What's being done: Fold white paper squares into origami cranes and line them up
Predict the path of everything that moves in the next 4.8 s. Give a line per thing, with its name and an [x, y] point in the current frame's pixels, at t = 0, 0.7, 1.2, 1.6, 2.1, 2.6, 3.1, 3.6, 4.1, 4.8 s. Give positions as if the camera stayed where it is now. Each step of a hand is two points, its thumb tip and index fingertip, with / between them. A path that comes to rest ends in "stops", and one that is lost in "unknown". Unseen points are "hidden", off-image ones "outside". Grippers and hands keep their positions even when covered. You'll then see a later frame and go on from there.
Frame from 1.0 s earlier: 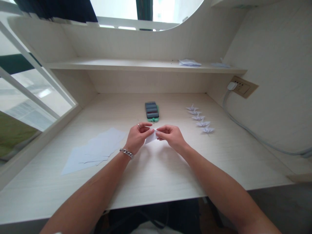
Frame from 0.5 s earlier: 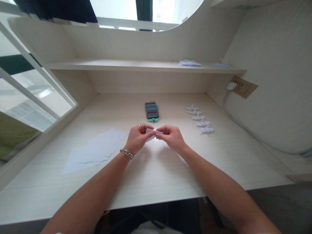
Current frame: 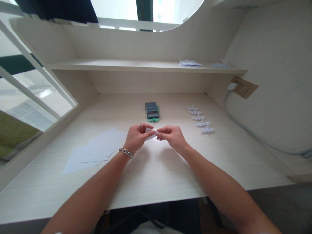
left hand: [156, 131]/[153, 130] [156, 132]/[153, 130] [155, 132]/[152, 129] [156, 133]/[153, 130] [156, 133]/[153, 131] [157, 133]/[153, 130] [156, 132]/[152, 128] [157, 132]/[154, 136] [153, 129]/[150, 131] [150, 127]/[147, 129]
right hand: [155, 135]/[157, 132] [155, 135]/[156, 132] [155, 136]/[156, 131] [157, 133]/[157, 131] [155, 134]/[156, 133] [156, 134]/[158, 138] [156, 135]/[157, 138] [156, 134]/[157, 137] [157, 133]/[159, 136] [160, 132]/[161, 134]

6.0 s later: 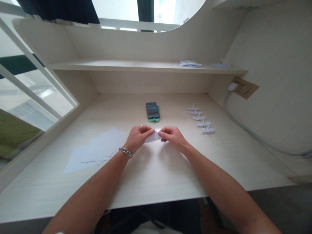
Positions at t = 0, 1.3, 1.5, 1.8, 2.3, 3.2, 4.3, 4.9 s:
left hand: [157, 131]/[154, 134] [155, 130]/[153, 132] [153, 129]/[152, 133] [154, 129]/[152, 132] [153, 128]/[150, 132] [159, 135]/[157, 136] [150, 127]/[147, 128] [151, 127]/[149, 128]

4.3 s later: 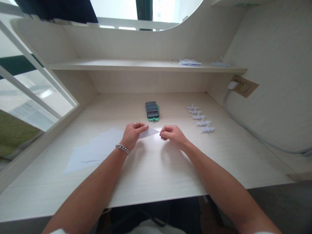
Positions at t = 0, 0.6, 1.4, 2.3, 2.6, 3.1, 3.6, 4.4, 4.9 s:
folded white paper square: [150, 133] [151, 131] [166, 131] [161, 133] [160, 136] [157, 125] [158, 129] [157, 127] [156, 127]
left hand: [149, 126]/[147, 127] [150, 126]/[148, 127] [153, 135]/[154, 137] [158, 133]/[156, 137] [158, 133]/[156, 137] [155, 127]/[154, 130] [158, 131]/[156, 131] [156, 128]/[155, 121] [156, 130]/[155, 120]
right hand: [161, 134]/[161, 136] [160, 128]/[161, 129] [169, 122]/[170, 124] [161, 128]/[162, 129] [160, 129]/[161, 130] [159, 128]/[159, 129] [158, 131]/[155, 130] [158, 132]/[156, 125] [158, 131]/[156, 125]

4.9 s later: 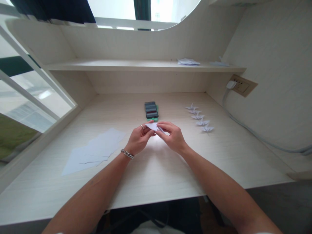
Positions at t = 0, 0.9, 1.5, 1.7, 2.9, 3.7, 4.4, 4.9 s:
folded white paper square: [155, 127] [155, 129] [151, 129] [151, 130] [159, 134] [161, 135] stops
left hand: [155, 131]/[154, 120] [157, 134]/[156, 125] [154, 132]/[152, 123] [154, 131]/[151, 123] [156, 131]/[156, 128] [156, 132]/[156, 129] [157, 134]/[155, 131] [157, 133]/[155, 132]
right hand: [157, 132]/[155, 125] [161, 130]/[157, 126] [159, 131]/[153, 133] [158, 132]/[153, 132] [158, 132]/[157, 127] [158, 133]/[158, 129] stops

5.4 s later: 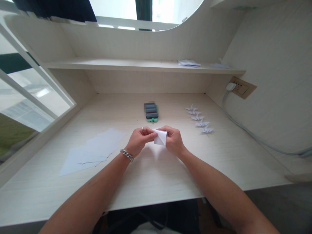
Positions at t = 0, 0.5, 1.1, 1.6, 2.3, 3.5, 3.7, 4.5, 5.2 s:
folded white paper square: [160, 137] [160, 137] [160, 136] [156, 128] [156, 132] [158, 135] [156, 136] [157, 134] [159, 131]
left hand: [158, 134]/[155, 136] [159, 135]/[156, 133] [159, 134]/[157, 132] [153, 128]/[151, 129] [157, 132]/[157, 126] [159, 133]/[156, 129] [159, 132]/[156, 129] [159, 134]/[156, 128] [161, 136]/[158, 138]
right hand: [161, 135]/[155, 132] [160, 134]/[155, 131] [159, 135]/[156, 131] [162, 124]/[158, 125] [157, 130]/[156, 124] [160, 125]/[158, 129] [157, 130]/[156, 130] [158, 128]/[157, 131] [159, 127]/[160, 128]

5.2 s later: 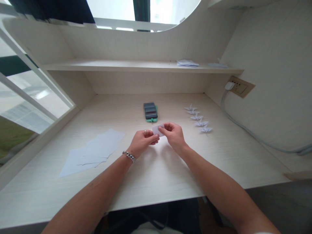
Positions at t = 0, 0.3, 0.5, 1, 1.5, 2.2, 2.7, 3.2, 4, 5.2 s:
left hand: [161, 136]/[158, 138] [160, 135]/[158, 138] [160, 135]/[158, 137] [160, 136]/[158, 139] [161, 136]/[157, 139] [161, 134]/[158, 139] [159, 133]/[157, 137] [160, 134]/[157, 138] [159, 134]/[157, 137] [155, 130]/[153, 132]

